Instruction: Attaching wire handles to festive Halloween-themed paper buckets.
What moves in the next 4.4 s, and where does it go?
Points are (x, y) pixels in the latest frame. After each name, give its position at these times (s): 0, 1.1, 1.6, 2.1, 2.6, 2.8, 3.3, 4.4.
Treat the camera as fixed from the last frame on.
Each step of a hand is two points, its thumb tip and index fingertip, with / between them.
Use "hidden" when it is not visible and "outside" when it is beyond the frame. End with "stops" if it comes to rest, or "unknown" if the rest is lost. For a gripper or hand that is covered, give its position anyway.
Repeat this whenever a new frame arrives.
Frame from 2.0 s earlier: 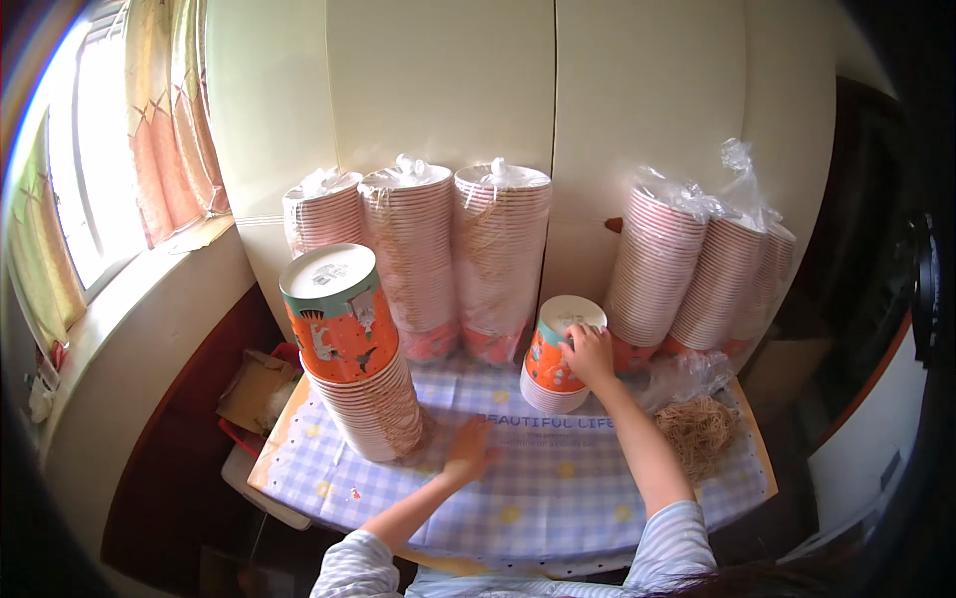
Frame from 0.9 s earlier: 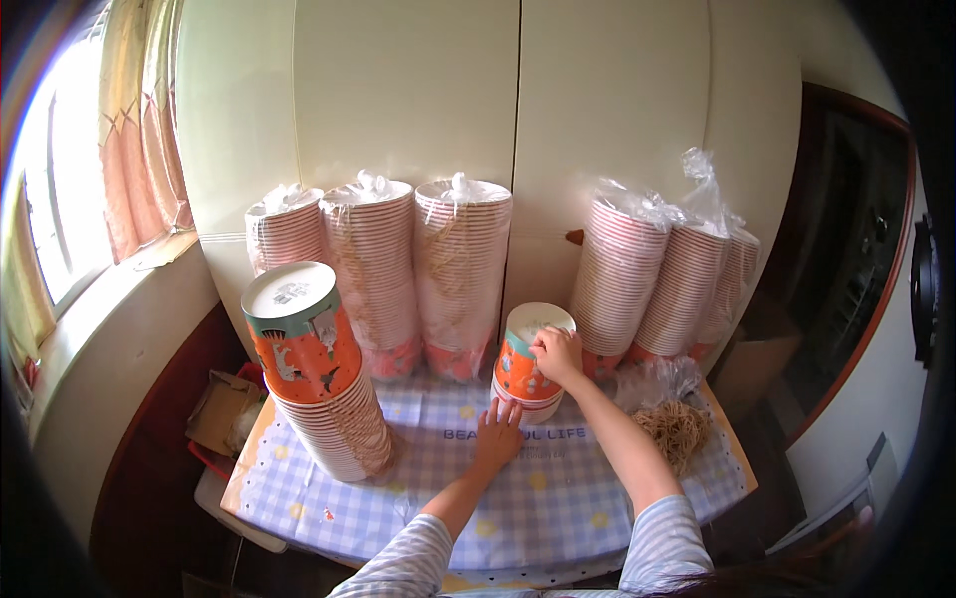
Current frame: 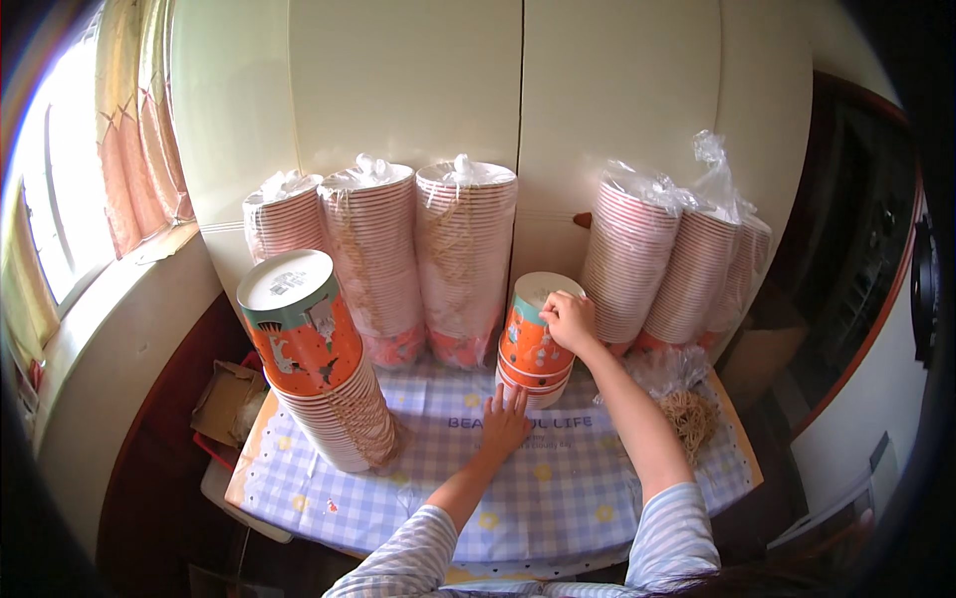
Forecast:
orange Halloween paper bucket: (541, 327) (535, 407) (517, 411) (515, 411) (525, 416) stops
left hand: (525, 418)/(523, 388) (487, 443)/(492, 429) (492, 445)/(492, 434) (495, 450)/(495, 441) (513, 466)/(514, 454) (513, 469)/(515, 455) (501, 459)/(501, 451) (496, 451)/(491, 447)
right hand: (541, 311)/(550, 311) (563, 440)/(565, 440) (551, 441)/(554, 437) (550, 439)/(555, 435) (515, 464)/(530, 454) (515, 464)/(526, 459) (542, 450)/(546, 450) (566, 437)/(568, 435)

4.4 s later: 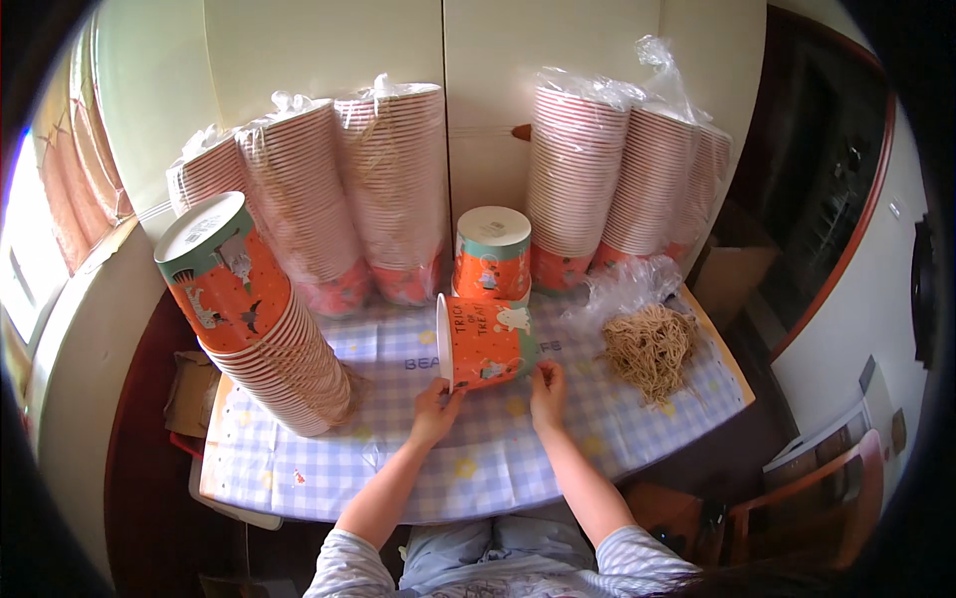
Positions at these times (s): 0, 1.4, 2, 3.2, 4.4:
orange Halloween paper bucket: (485, 342) (487, 342) (488, 345) (454, 345) (461, 348)
tan twine handle string: hidden (571, 394) (462, 401) hidden (473, 405)
right hand: (536, 367)/(537, 364) (588, 393)/(592, 386) (470, 409)/(466, 406) (554, 373)/(549, 364) (478, 402)/(484, 394)

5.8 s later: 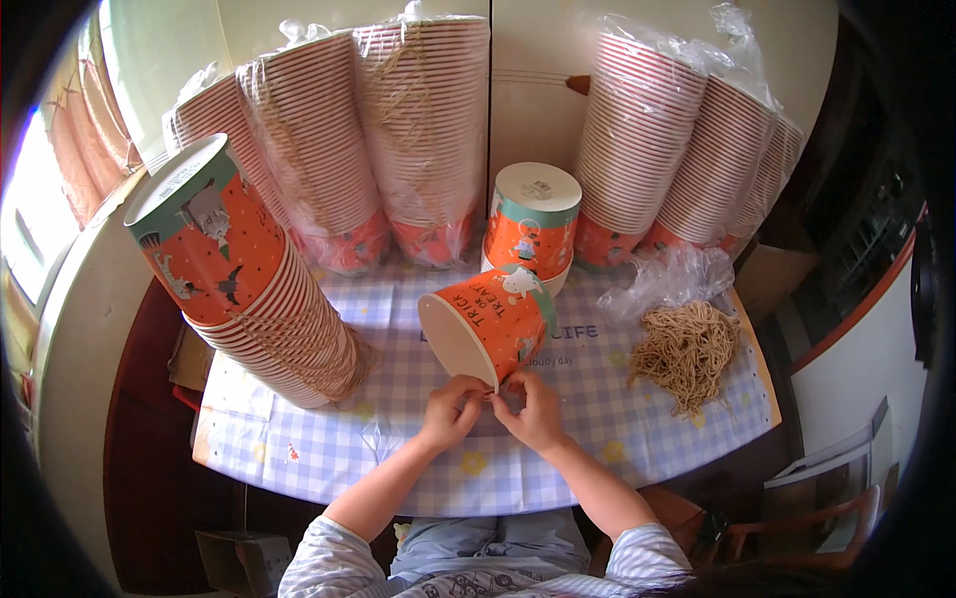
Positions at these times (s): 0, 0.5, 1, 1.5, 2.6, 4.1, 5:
orange Halloween paper bucket: (487, 326) (486, 319) (485, 320) (477, 319) (470, 307) (468, 312) (462, 306)
tan twine handle string: (493, 392) (473, 373) (482, 395) (476, 385) (481, 408) (489, 332) (480, 321)
left hand: (475, 395)/(482, 389) (422, 367)/(427, 367) (451, 389)/(450, 395) (462, 389)/(464, 380) (465, 376)/(463, 358) (491, 350)/(492, 346) (459, 317)/(462, 315)
right hand: (491, 397)/(509, 380) (506, 386)/(517, 378) (501, 392)/(511, 382) (498, 410)/(487, 386) (503, 418)/(499, 402) (513, 327)/(507, 323) (501, 328)/(503, 321)

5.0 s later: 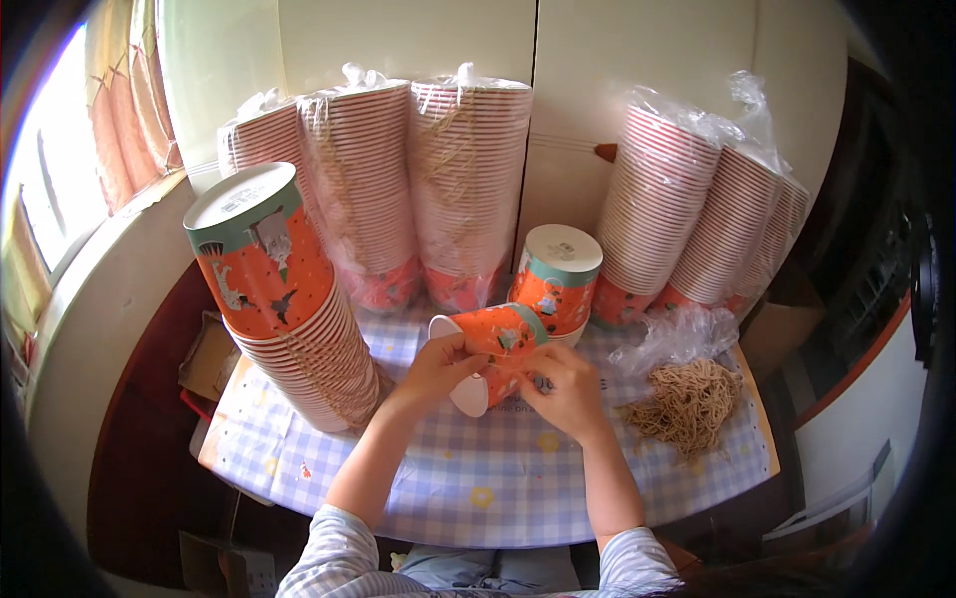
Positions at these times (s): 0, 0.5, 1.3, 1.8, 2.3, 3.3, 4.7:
left hand: (484, 361)/(487, 360) (488, 376)/(486, 359) (501, 382)/(488, 376) (475, 371)/(471, 362) (485, 367)/(481, 355) (487, 366)/(486, 365) (503, 380)/(502, 379)
right hand: (523, 373)/(526, 367) (496, 380)/(498, 367) (504, 370)/(505, 366) (505, 365)/(506, 361) (504, 365)/(506, 361) (506, 368)/(508, 359) (516, 369)/(518, 365)

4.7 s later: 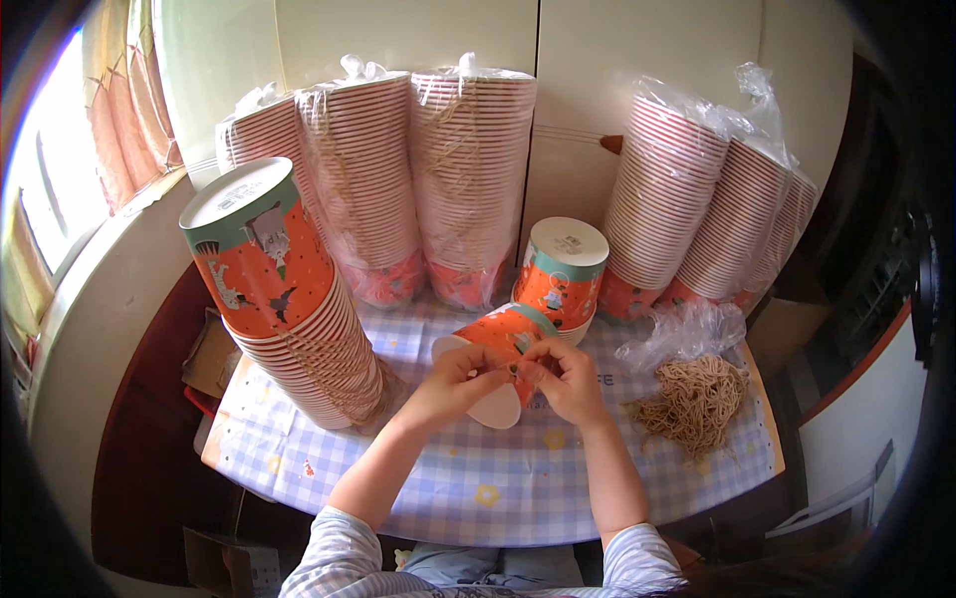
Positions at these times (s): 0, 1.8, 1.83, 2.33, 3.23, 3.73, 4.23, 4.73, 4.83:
orange Halloween paper bucket: (496, 356) (494, 359) (496, 361) (501, 363) (499, 362) (499, 364) (540, 409) (565, 446) (565, 447)
tan twine handle string: (512, 368) (497, 364) (497, 365) (511, 375) (517, 386) (541, 450) (528, 510) (520, 530) (519, 532)
left hand: (507, 377)/(507, 376) (463, 340)/(463, 338) (463, 340)/(463, 338) (502, 380)/(499, 379) (503, 387)/(500, 384) (539, 444)/(536, 434) (501, 530)/(510, 512) (501, 566)/(508, 563) (503, 575)/(508, 575)
right hand: (522, 366)/(523, 362) (513, 371)/(513, 372) (513, 370)/(512, 372) (514, 381)/(517, 375) (525, 391)/(528, 381) (558, 473)/(560, 470) (491, 560)/(482, 560) (490, 585)/(483, 584) (490, 587)/(484, 588)

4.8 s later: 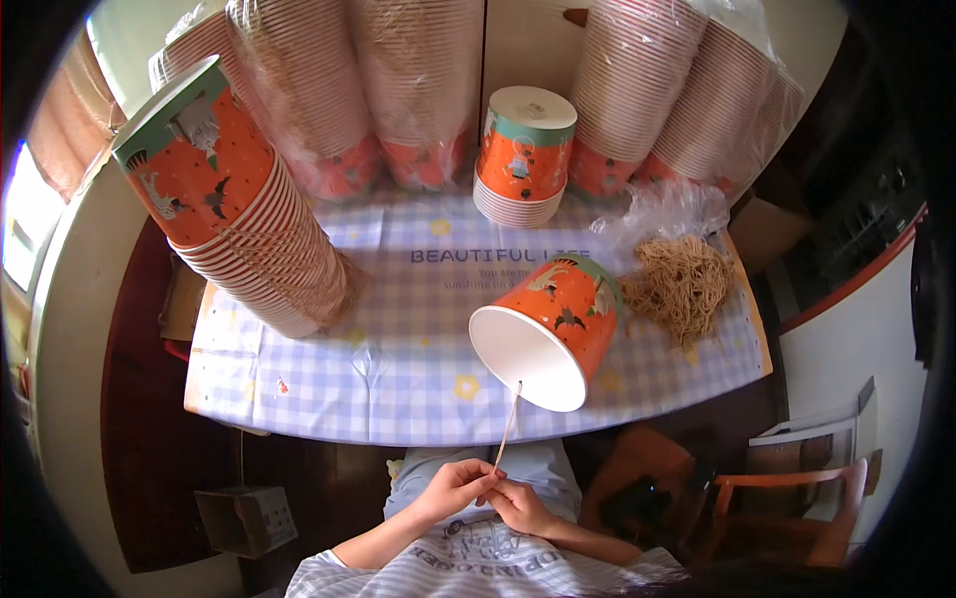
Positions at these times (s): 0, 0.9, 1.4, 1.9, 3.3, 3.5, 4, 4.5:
orange Halloween paper bucket: (547, 329) (512, 340) (490, 329) (491, 327) (490, 329) (489, 329) (495, 326) (499, 330)
tan twine handle string: (508, 426) (507, 449) (491, 454) (492, 446) (519, 473) (504, 426) (495, 430) (477, 419)
left hand: (496, 476)/(502, 476) (501, 506)/(509, 506) (492, 502)/(496, 500) (504, 503)/(507, 504) (525, 535)/(525, 533) (512, 502)/(515, 496) (486, 423)/(483, 411) (464, 417)/(463, 412)
right hand: (485, 492)/(480, 493) (498, 494)/(499, 491) (489, 498)/(492, 490) (496, 466)/(501, 464) (499, 430)/(501, 425) (503, 433)/(500, 434) (500, 447)/(502, 445) (484, 434)/(490, 418)

